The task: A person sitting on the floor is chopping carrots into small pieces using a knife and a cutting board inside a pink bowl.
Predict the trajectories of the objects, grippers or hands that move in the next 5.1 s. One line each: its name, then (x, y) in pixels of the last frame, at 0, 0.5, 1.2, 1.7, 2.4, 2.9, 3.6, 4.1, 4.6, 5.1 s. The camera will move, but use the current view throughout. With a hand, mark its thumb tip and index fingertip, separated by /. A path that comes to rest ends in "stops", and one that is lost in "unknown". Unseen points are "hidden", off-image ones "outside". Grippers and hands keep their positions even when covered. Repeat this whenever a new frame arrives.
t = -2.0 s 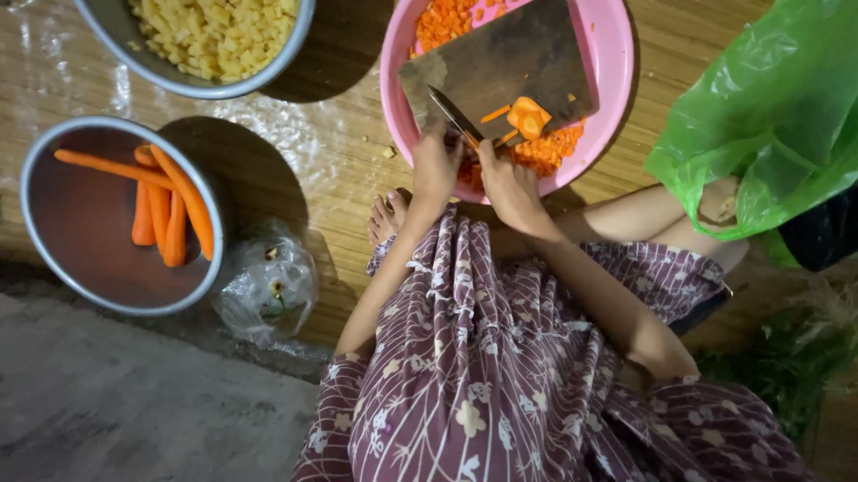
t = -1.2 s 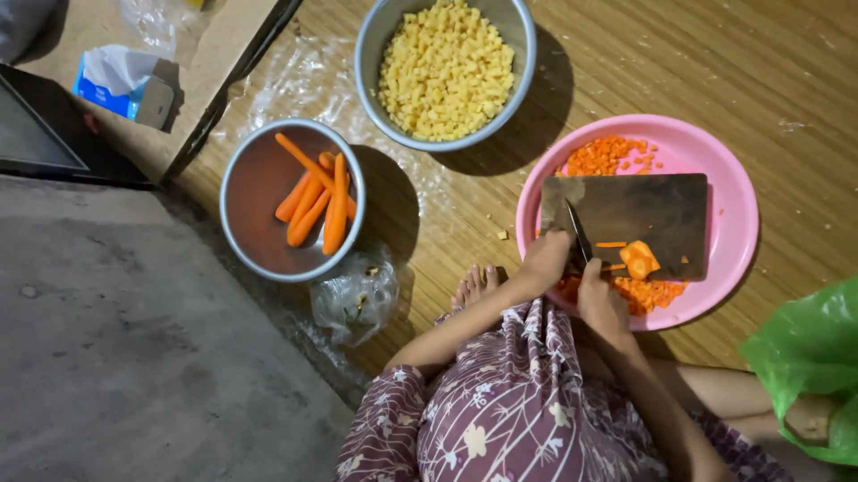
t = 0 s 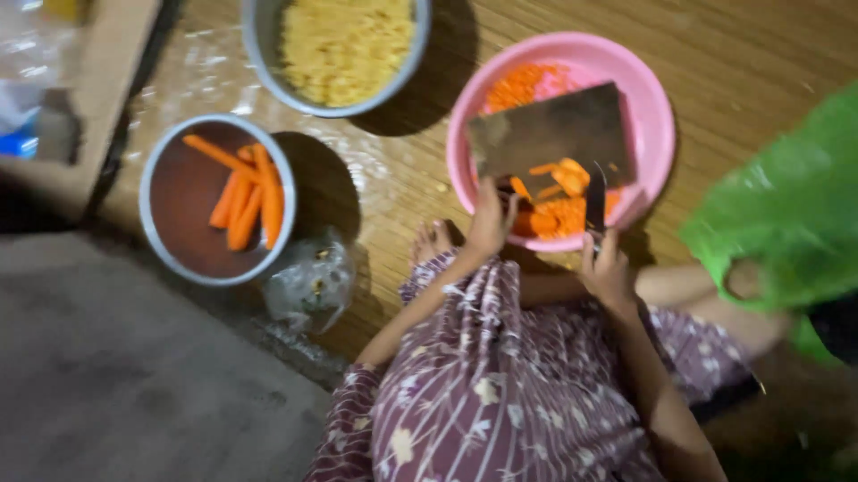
kitchen knife: (595, 206) (611, 210) (614, 205) (602, 201) (555, 182) (558, 179) (533, 167) (532, 162) (533, 168) (527, 165)
bunch of thin carrot strips: (520, 189) (549, 183) (555, 177) (555, 177) (535, 181) (534, 182) (531, 182) stops
left hand: (520, 192)/(506, 181) (556, 205)/(547, 177) (570, 194)/(549, 166) (554, 186)/(547, 182) (536, 192)/(530, 181) (538, 196)/(528, 177) (527, 194)/(525, 189) (526, 197)/(522, 191) stops
right hand: (587, 243)/(601, 226) (596, 242)/(606, 233) (598, 239)/(617, 227) (590, 238)/(602, 228) (569, 222)/(574, 210) (571, 223)/(579, 211) (549, 216)/(552, 200) (546, 208)/(549, 195) (545, 219)/(550, 195) (544, 217)/(546, 198)

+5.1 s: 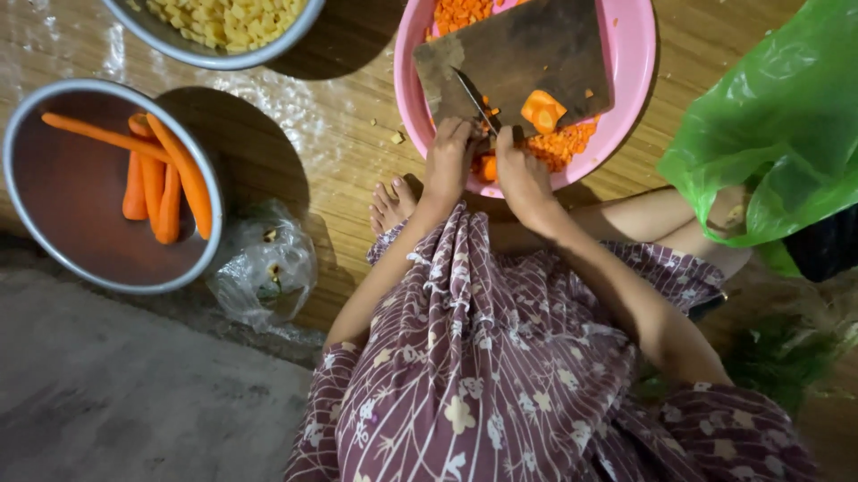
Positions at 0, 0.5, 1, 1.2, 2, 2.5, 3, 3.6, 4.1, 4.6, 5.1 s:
kitchen knife: (479, 103) (491, 105) (476, 104) (479, 109) (523, 114) (570, 130) (595, 121) (596, 121) (532, 125) (508, 98) (495, 120)
bunch of thin carrot strips: (483, 129) (484, 128) (482, 129) (482, 129) (492, 124) (505, 79) hidden hidden hidden hidden hidden
small carrot slice: hidden hidden hidden hidden hidden hidden hidden (510, 107) (485, 123) stops
left hand: (481, 143)/(473, 139) (480, 139)/(476, 140) (479, 146)/(473, 140) (481, 145)/(467, 143) (497, 143)/(477, 125) (523, 79)/(511, 27) outside (520, 126)/(516, 104) (485, 128)/(472, 126) (473, 141)/(468, 134) (472, 135)/(467, 135)
right hand: (505, 165)/(505, 140) (505, 156)/(518, 134) (502, 160)/(504, 133) (503, 165)/(511, 139) (526, 164)/(542, 144) (572, 182)/(595, 156) (584, 172)/(607, 152) (567, 170)/(589, 152) (534, 172)/(545, 148) (526, 152)/(520, 116) (513, 169)/(513, 148)

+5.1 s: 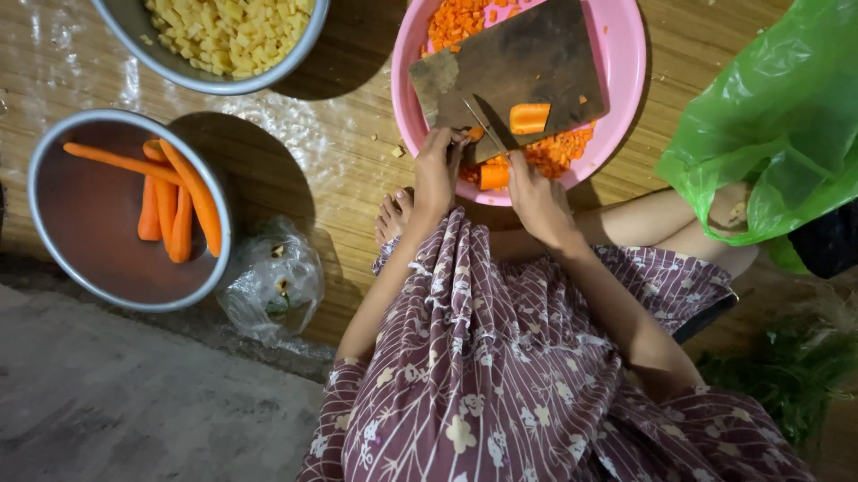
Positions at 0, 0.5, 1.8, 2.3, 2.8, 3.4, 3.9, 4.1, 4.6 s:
kitchen knife: (488, 129) (493, 139) (482, 139) (491, 134) (476, 144) (546, 123) (544, 132) (518, 144) (499, 158)
small carrot slice: (475, 135) (475, 134) (466, 137) (467, 136) (468, 136) (490, 135) (494, 134) (476, 140) (472, 140)
left hand: (466, 144)/(461, 145) (465, 146)/(465, 145) (466, 146)/(463, 145) (470, 147)/(461, 145) (466, 151)/(459, 148) (479, 135)/(477, 131) (496, 143)/(491, 134) (479, 148)/(474, 137) (474, 151)/(468, 141)
right hand: (508, 176)/(507, 155) (517, 196)/(517, 170) (517, 192)/(510, 164) (512, 191)/(505, 164) (513, 192)/(505, 169) (544, 174)/(552, 156) (551, 176)/(556, 163) (534, 184)/(540, 163) (529, 206)/(527, 188)

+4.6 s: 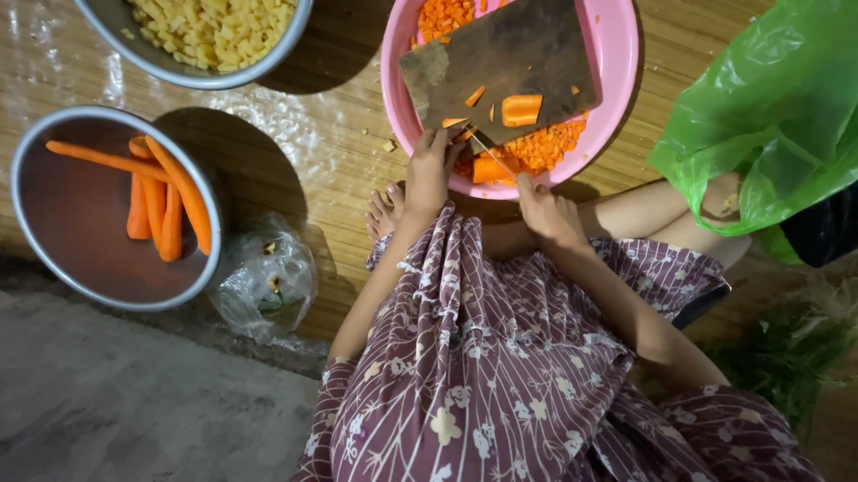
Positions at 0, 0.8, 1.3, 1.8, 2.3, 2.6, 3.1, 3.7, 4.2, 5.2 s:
kitchen knife: (492, 154) (487, 154) (477, 147) (487, 156) (489, 150) (463, 136) (445, 127) (490, 92) (454, 99) (429, 115)
left hand: (467, 146)/(460, 137) (463, 147)/(454, 147) (460, 148)/(454, 146) (467, 154)/(459, 154) (468, 150)/(459, 152) (464, 150)/(455, 151) (461, 149)/(453, 147) (472, 130)/(466, 125) (458, 146)/(444, 141) (448, 151)/(440, 146)
right hand: (522, 201)/(520, 183) (524, 200)/(519, 181) (514, 186)/(509, 168) (523, 189)/(521, 189) (522, 190)/(526, 168) (504, 170)/(502, 146) (488, 152)/(483, 137) (498, 134)/(509, 121) (472, 148)/(483, 128) (459, 156)/(459, 140)

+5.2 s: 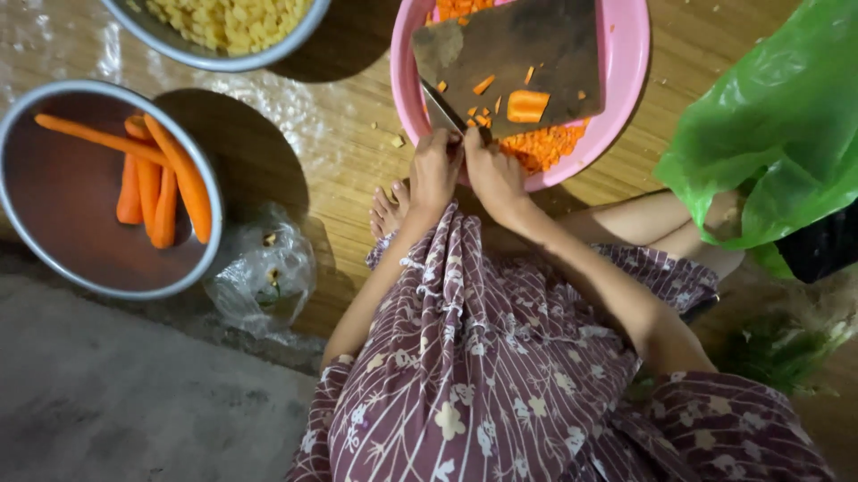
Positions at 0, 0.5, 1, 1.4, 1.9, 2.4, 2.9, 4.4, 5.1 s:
kitchen knife: (446, 110) (563, 69) (491, 105) (478, 99) (474, 99) (498, 88) (473, 94) (586, 86) (607, 93)
left hand: (464, 149)/(456, 143) (478, 96)/(474, 73) (466, 138)/(460, 133) (485, 145)/(477, 141) (474, 141)/(474, 141) (487, 135)/(480, 126) (476, 137)/(463, 137) (517, 119)/(503, 66) outside
right hand: (474, 154)/(474, 138) (557, 123)/(561, 113) (515, 145)/(514, 126) (502, 161)/(503, 130) (502, 159)/(500, 128) (505, 136)/(514, 116) (487, 145)/(495, 124) (576, 144)/(583, 129) (597, 146)/(600, 138)

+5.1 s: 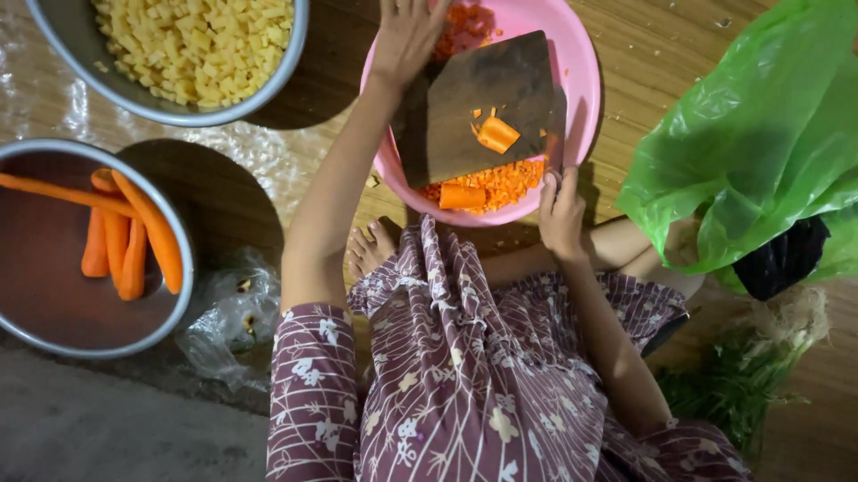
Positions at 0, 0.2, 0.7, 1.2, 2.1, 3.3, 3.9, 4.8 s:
kitchen knife: (556, 131) (564, 130) (549, 137) (483, 159) (475, 167) (460, 156) (464, 164) (457, 168)
thick carrot slab: (497, 134) (497, 134) (493, 128) (454, 141) (444, 143) (447, 147) (458, 167) (451, 173)
left hand: (436, 19)/outside (463, 57)/(471, 53) (484, 134)/(490, 111) (450, 157)/(442, 155) (438, 152)/(432, 140) (439, 145)/(431, 140) (447, 164)/(443, 162) (450, 172)/(441, 166)
right hand: (551, 179)/(553, 172) (553, 180)/(554, 173) (544, 184)/(544, 173) (499, 208)/(499, 189) (491, 208)/(491, 180) (493, 207)/(483, 182) (499, 218)/(494, 196) (481, 199)/(484, 187)

